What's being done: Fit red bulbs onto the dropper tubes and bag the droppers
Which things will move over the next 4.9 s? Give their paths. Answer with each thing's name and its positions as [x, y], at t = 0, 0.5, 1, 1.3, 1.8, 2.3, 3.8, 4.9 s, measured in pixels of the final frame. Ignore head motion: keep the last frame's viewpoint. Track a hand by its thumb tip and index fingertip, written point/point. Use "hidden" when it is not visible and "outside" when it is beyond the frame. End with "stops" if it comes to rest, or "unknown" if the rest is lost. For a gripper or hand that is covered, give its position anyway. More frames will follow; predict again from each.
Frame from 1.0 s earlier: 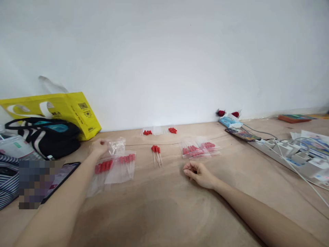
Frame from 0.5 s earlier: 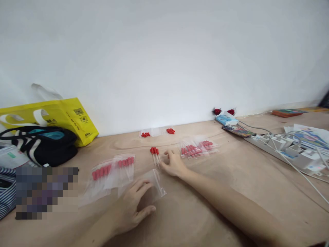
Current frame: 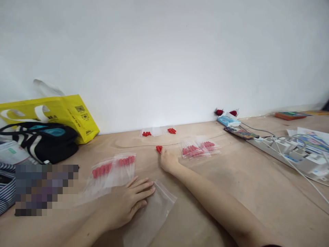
clear zip bag: [152, 211] [151, 194] [158, 181] [160, 184] [165, 188] [166, 188] [169, 188] [175, 191]
bunch of red-bulb droppers: [160, 151] [180, 154] [181, 155] [181, 158] stops
dropper with red bulb: hidden hidden hidden [198, 156] [198, 166] [192, 170] [176, 191] [176, 191]
left hand: [145, 201]/[158, 191] [172, 197]/[164, 174] [168, 189]/[169, 174] [163, 195]/[166, 179] [170, 201]/[173, 183] [168, 199]/[170, 177] [164, 199]/[172, 184] [165, 204]/[174, 189]
right hand: [165, 157]/[164, 153] [184, 162]/[183, 152] [188, 160]/[185, 149] [195, 162]/[199, 146] [196, 161]/[201, 158] [193, 163]/[195, 164] [187, 176]/[185, 178] [200, 161]/[204, 152]

